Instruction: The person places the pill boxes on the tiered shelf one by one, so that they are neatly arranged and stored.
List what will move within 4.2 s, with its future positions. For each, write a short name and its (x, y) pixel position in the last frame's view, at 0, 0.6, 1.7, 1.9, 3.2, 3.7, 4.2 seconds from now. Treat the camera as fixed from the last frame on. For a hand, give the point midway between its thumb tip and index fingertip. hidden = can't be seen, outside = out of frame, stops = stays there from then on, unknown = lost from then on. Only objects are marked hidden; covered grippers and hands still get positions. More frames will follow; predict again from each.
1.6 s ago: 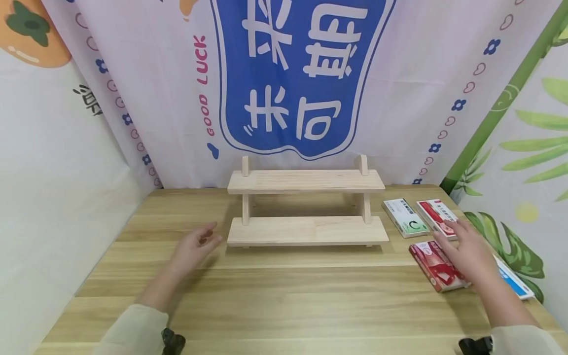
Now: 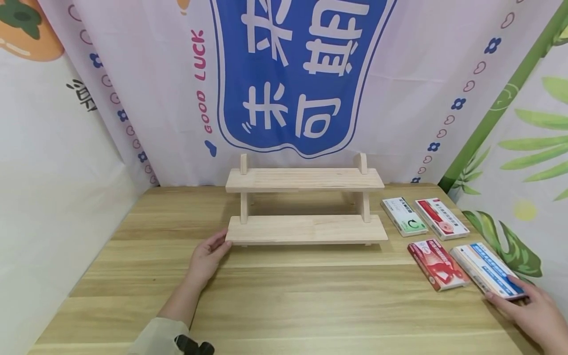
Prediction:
blue and white pill box: (488, 272) (483, 245) (377, 181) (357, 179) (276, 181) (274, 178) (271, 175)
right hand: (492, 281) (488, 256) (381, 192) (363, 188) (280, 187) (280, 185) (281, 180)

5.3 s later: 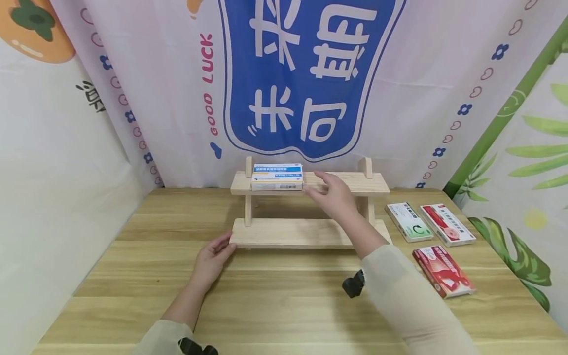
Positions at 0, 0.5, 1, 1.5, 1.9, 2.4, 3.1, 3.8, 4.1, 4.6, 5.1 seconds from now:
red pill box: (443, 271) (443, 271) (443, 271) (443, 271) (443, 271) (440, 269) (443, 270) (442, 263) (437, 250) (420, 218) (403, 200)
right hand: (301, 179) (331, 190) (369, 207) (401, 226) (420, 242) (432, 259) (437, 275) (439, 269) (434, 256) (417, 226) (401, 205)

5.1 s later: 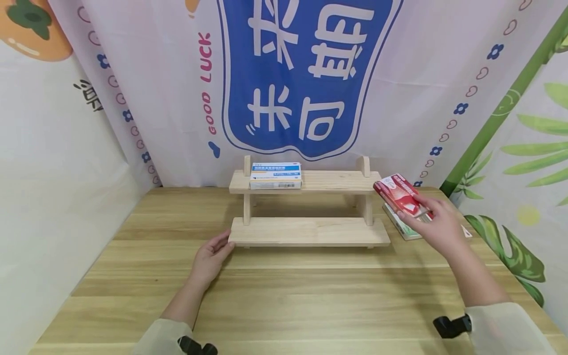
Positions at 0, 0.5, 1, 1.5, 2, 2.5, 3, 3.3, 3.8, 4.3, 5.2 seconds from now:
red pill box: (401, 197) (372, 185) (345, 182) (339, 183) (339, 180) stops
right hand: (399, 203) (368, 189) (343, 188) (339, 190) (345, 185) (345, 182) (344, 179) (345, 178) (364, 181) (392, 196) (407, 222)

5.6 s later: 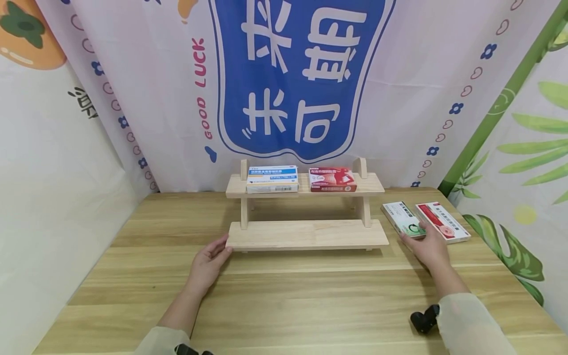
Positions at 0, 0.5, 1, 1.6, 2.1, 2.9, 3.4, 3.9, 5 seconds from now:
green and white pill box: (404, 220) (404, 220) (413, 222) (419, 225) (399, 227) (331, 228) (295, 235) (278, 240) (272, 235)
right hand: (403, 227) (403, 229) (414, 231) (424, 237) (407, 240) (341, 238) (306, 242) (288, 245) (283, 240)

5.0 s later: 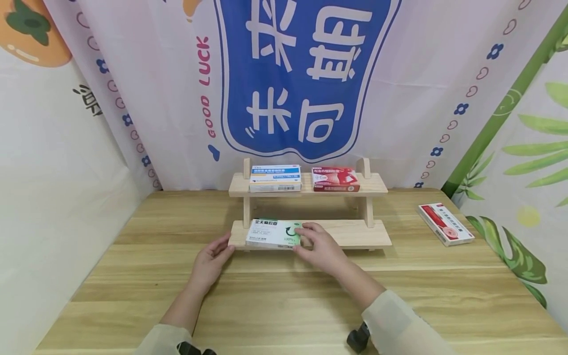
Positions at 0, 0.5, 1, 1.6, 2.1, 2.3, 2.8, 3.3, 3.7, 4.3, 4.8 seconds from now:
right hand: (285, 239) (286, 236) (293, 233) (334, 224) (387, 219) (407, 217) (440, 224) (448, 228) (447, 230) (454, 234) (451, 236)

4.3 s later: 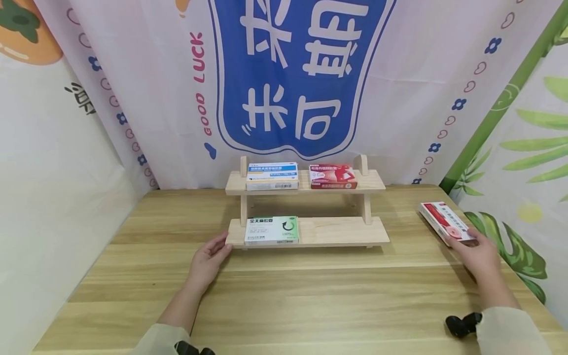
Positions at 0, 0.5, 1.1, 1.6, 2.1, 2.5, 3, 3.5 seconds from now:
white pill box with red stripe: (447, 223) (443, 221) (418, 218) (393, 220) (365, 227) (346, 232) (333, 238) (332, 236)
right hand: (453, 231) (450, 233) (428, 231) (405, 233) (376, 236) (358, 241) (344, 246) (346, 243)

